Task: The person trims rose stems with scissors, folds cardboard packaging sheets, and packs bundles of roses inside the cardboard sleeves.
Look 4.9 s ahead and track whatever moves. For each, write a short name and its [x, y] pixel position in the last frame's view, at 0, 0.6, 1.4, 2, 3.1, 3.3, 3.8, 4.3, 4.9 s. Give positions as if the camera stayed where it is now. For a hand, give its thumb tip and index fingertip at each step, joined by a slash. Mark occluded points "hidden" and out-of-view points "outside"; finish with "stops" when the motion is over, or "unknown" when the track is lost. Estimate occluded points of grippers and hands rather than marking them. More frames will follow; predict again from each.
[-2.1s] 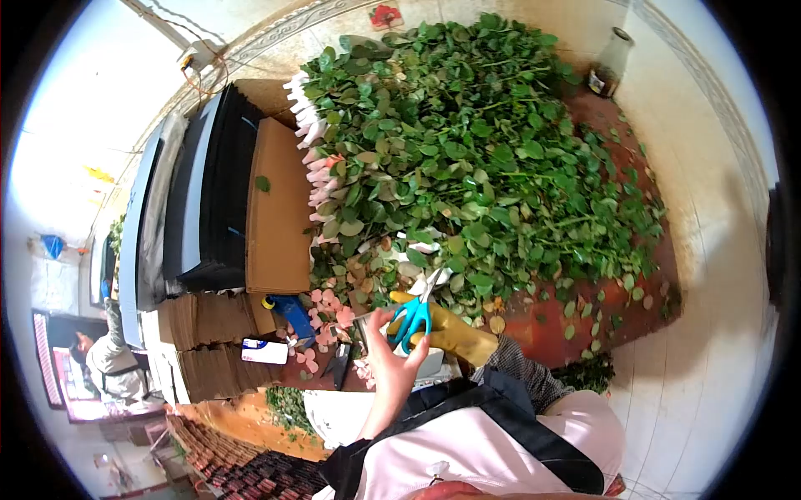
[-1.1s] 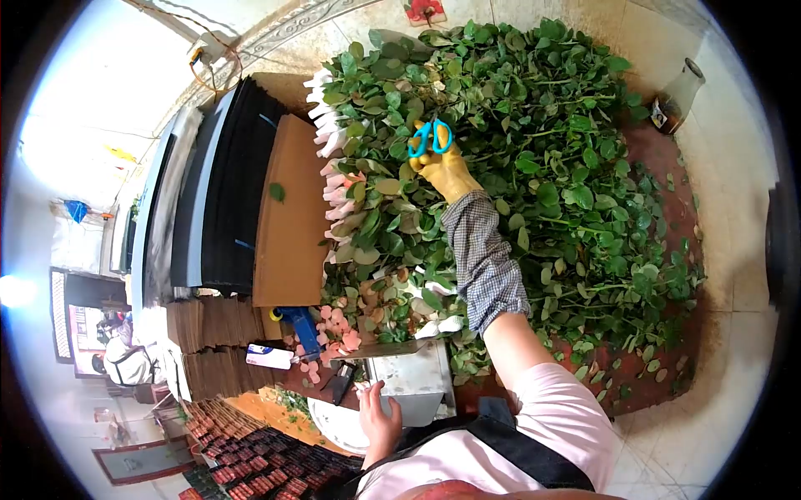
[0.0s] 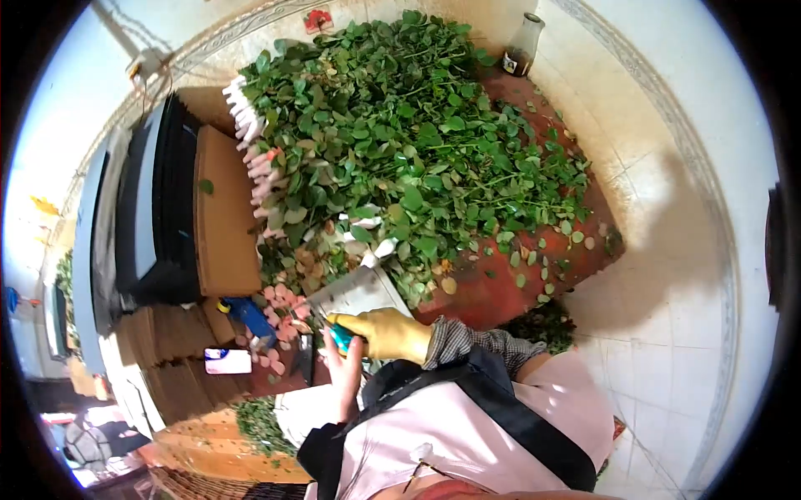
teal-handled scissors: [340, 335] [291, 402] [272, 373] stops
left hand: [357, 340]/[332, 322] [296, 404]/[276, 404] outside outside [427, 414]/[435, 403] [394, 357]/[392, 355] [343, 344]/[346, 306] [368, 366]/[382, 289] [538, 484]/[565, 459]
right hand: [354, 348]/[335, 317] [346, 337]/[334, 319] [349, 333]/[335, 315] [345, 334]/[333, 318] [350, 337]/[340, 315] [351, 340]/[342, 320] [391, 326]/[381, 304] [351, 340]/[340, 320] [345, 338]/[336, 320]

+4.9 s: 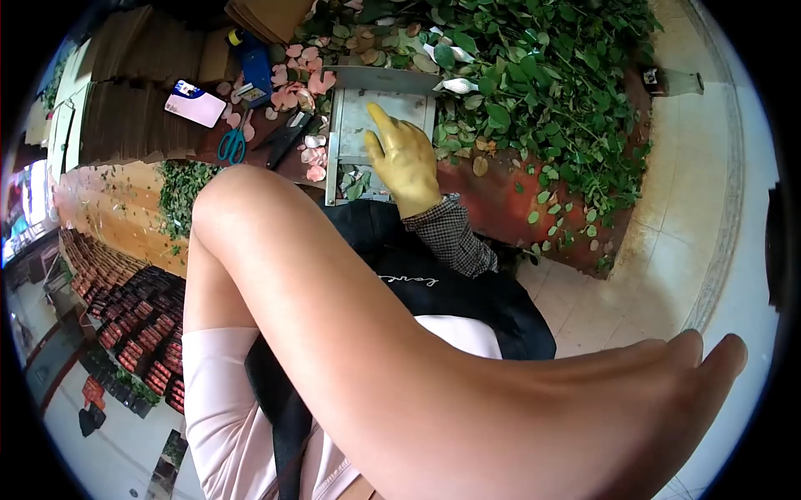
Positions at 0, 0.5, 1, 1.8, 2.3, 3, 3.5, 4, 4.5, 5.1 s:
left hand: [607, 451]/[695, 422] [582, 485]/[640, 481] [502, 392]/[533, 381] [408, 153]/[417, 133] [88, 236]/[102, 225] [182, 199]/[190, 177] [201, 196]/[206, 183] [269, 169]/[269, 172] [272, 168]/[272, 171] [276, 180]/[275, 183]

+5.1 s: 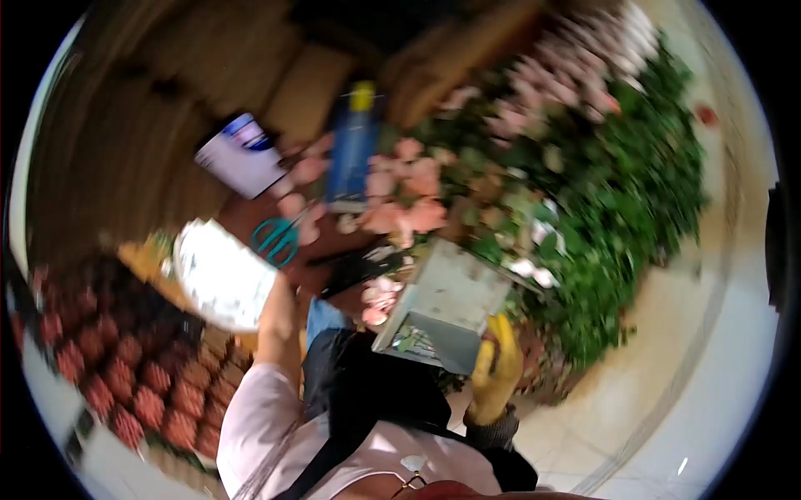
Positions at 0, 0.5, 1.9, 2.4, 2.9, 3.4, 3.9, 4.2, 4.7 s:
large corrugated cardboard sleeve: hidden hidden [261, 410] outside [564, 412] [479, 304] [481, 311] [472, 330] [491, 297]
left hand: [288, 249]/[284, 248] [291, 243]/[289, 241] [187, 375]/[209, 354] outside [414, 331]/[387, 325] [442, 292]/[464, 279] [448, 316]/[459, 285] [455, 325]/[472, 283] [454, 324]/[487, 284]
right hand: [486, 340]/[498, 318] [492, 341]/[501, 319] [307, 441]/[288, 437] [435, 454]/[422, 455] [605, 432]/[614, 427] [524, 365]/[530, 356] [541, 339]/[543, 327] [493, 281]/[508, 266] [463, 361]/[459, 342]

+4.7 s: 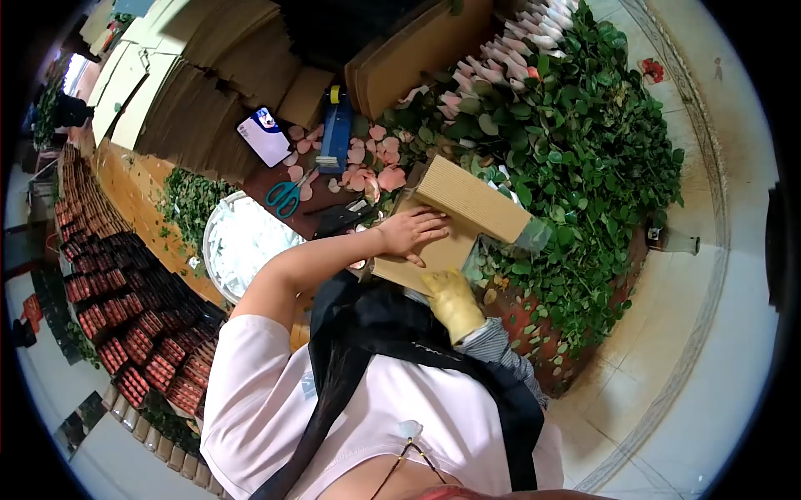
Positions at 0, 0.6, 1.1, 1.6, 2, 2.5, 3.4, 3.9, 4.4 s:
large corrugated cardboard sleeve: [448, 240] [427, 236] [427, 237] [428, 236] [427, 238] [446, 243] [467, 251] [453, 249] [463, 229]
small cardboard insert: [307, 97] [307, 97] [313, 83] [295, 112] [354, 240] [415, 233] [412, 226] [417, 230] hidden
leafy rose with netted bud: hidden hidden hidden hidden hidden hidden hidden [538, 267] [460, 284]
left hand: [422, 268]/[447, 232] [300, 136]/[298, 126] [320, 110]/[296, 93] [306, 147]/[277, 133] [345, 250]/[351, 226] [409, 232]/[400, 220] [406, 261]/[405, 236] [408, 267]/[405, 242] [418, 231]/[410, 233]
right hand: [426, 295]/[421, 276] [440, 272]/[450, 226] [440, 274]/[450, 229] [440, 275]/[450, 231] [449, 260]/[450, 227] [443, 265]/[448, 232] [435, 308]/[437, 302] [573, 271]/[580, 263] [521, 312]/[522, 307]

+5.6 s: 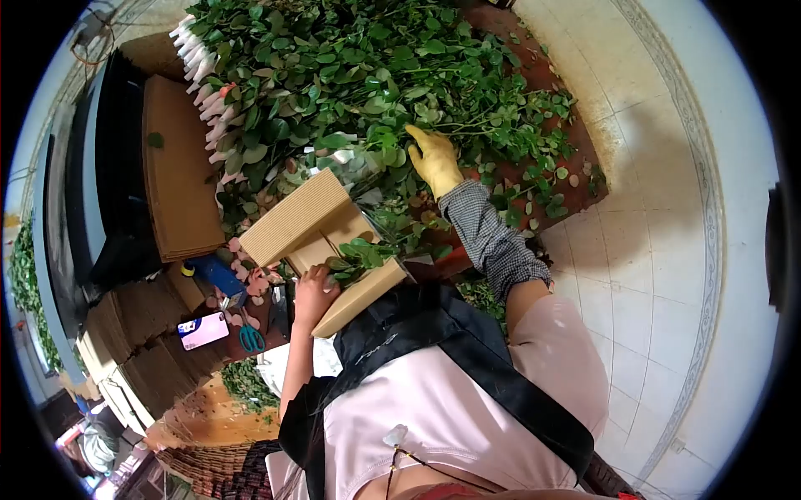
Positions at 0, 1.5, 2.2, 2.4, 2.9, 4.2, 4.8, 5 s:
leafy rose with netted bud: [394, 244] [376, 253] [376, 253] [376, 253] [376, 253] hidden hidden hidden
leafy rose with netted bud: [414, 145] [383, 242] [396, 238] [395, 232] [388, 231] [397, 227] hidden hidden
leafy rose with netted bud: hidden hidden hidden hidden hidden [440, 132] [432, 69] [403, 64]
left hand: [335, 285]/[327, 271] [299, 254]/[310, 252] [322, 276]/[321, 257] [322, 279]/[321, 258] [320, 274]/[321, 254] [331, 276]/[315, 252] stops
right hand: [413, 148]/[410, 128] [412, 230]/[403, 223] [417, 231]/[406, 221] [429, 231]/[418, 214] [420, 225]/[418, 221] [449, 134]/[448, 130] [471, 73]/[465, 50] [469, 88]/[460, 71]

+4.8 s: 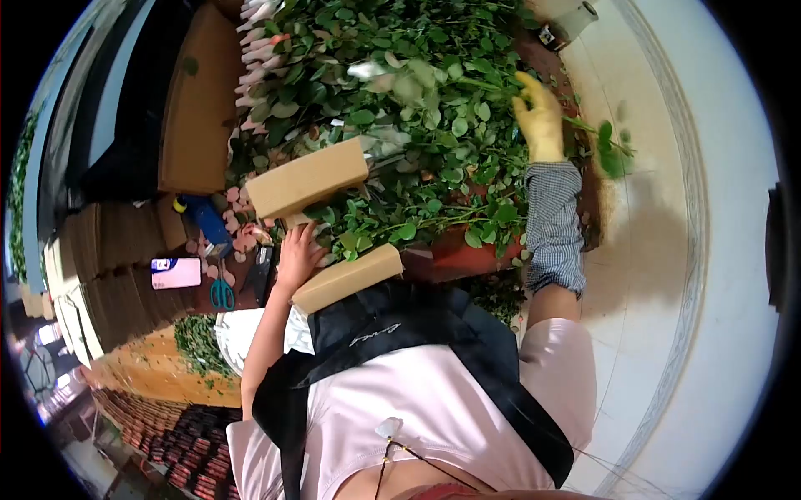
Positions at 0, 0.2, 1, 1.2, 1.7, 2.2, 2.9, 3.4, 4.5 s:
leafy rose with netted bud: [476, 85] [459, 70] [400, 199] [394, 214] [396, 206] stops
leafy rose with netted bud: hidden hidden hidden hidden [468, 146] [406, 135] [383, 195] [384, 207] [367, 192]
left hand: [324, 250]/[314, 220] [322, 248]/[309, 221] [322, 248]/[312, 224] [321, 249]/[311, 225] [321, 252]/[310, 223] [321, 252]/[312, 224] [324, 249]/[312, 223] [320, 248]/[313, 223] [293, 251]/[296, 263]
right hand: [517, 99]/[518, 77] [515, 111]/[513, 94] [431, 193]/[432, 192] [428, 202]/[425, 199] [475, 147]/[476, 135] [484, 148]/[483, 132] [442, 191]/[436, 180] [433, 208]/[429, 199] [333, 257]/[338, 247]

